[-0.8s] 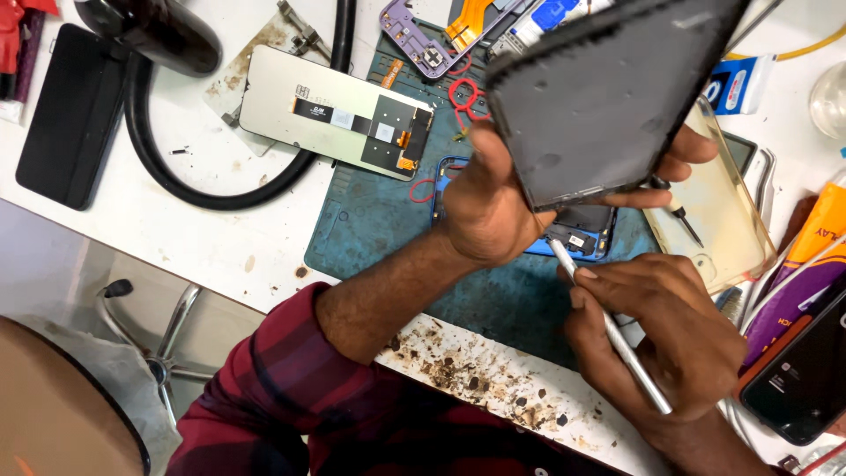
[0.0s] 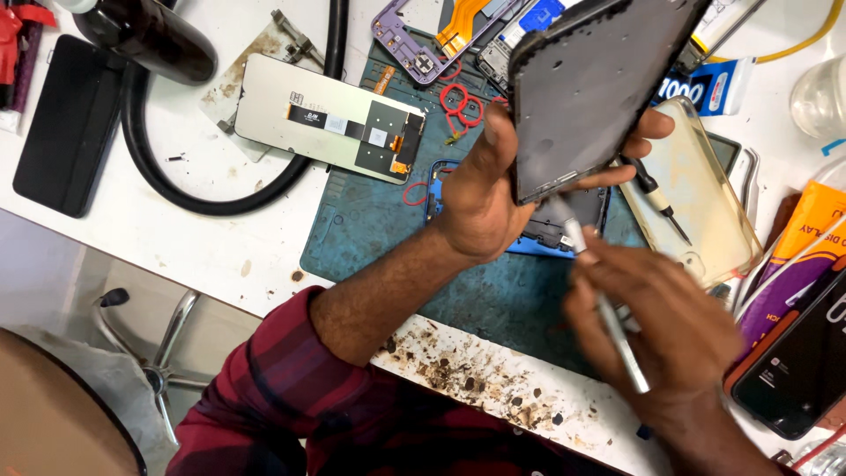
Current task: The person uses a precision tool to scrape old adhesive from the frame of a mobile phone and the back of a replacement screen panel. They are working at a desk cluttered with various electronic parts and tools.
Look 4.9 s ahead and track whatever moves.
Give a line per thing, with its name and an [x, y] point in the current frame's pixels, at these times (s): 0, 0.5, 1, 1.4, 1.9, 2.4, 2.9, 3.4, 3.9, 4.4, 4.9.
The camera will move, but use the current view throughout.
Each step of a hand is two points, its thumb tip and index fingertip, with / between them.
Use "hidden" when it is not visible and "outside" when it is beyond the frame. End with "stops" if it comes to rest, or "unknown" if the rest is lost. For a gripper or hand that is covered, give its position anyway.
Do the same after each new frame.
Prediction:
phone frame with grey metal plate: [595, 95] [591, 93] [591, 99] [605, 117] [597, 120] [608, 132] [629, 173] [646, 214] [639, 234] stops
silver precision knife: [601, 301] [581, 306] [730, 206] [634, 218] [608, 233] [603, 243] [597, 251] [594, 260] [592, 272] [588, 269] [589, 276]
left hand: [487, 126]/[613, 93] [484, 117]/[611, 92] [517, 66]/[631, 86] [537, 76]/[640, 105] [529, 79]/[641, 94] [549, 92]/[640, 117] [587, 136]/[654, 173] [608, 177]/[649, 235] [619, 190]/[662, 244] stops
right hand: [579, 276]/[590, 258] [550, 276]/[563, 269] [710, 259]/[721, 242] [656, 230]/[662, 220] [623, 245]/[624, 237] [628, 254]/[623, 242] [632, 256]/[616, 245] [637, 271]/[616, 252] [635, 272]/[616, 263] [630, 275]/[608, 263] [637, 282]/[611, 267]

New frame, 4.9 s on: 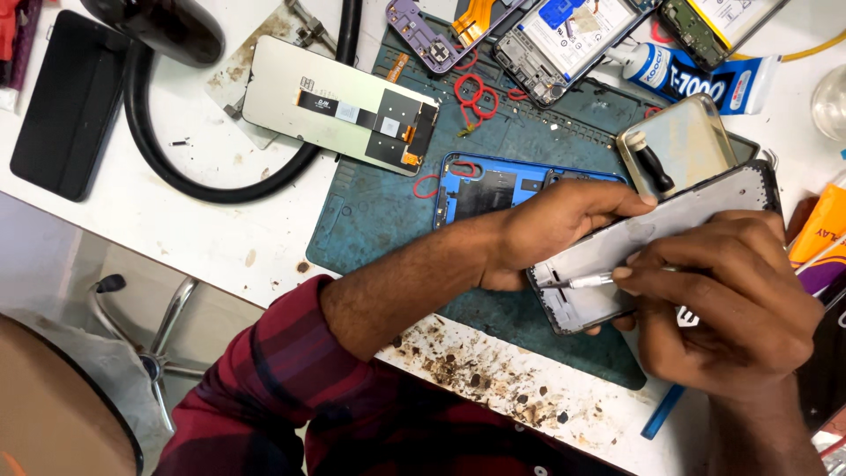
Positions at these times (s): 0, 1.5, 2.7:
phone frame with grey metal plate: [654, 238] [654, 127] [618, 92]
silver precision knife: [608, 278] [712, 250] [609, 349]
left hand: [643, 193]/[679, 246] [590, 96]/[681, 121] [513, 82]/[640, 71]
right hand: [657, 284]/[632, 268] [731, 246]/[722, 245] [642, 313]/[615, 289]

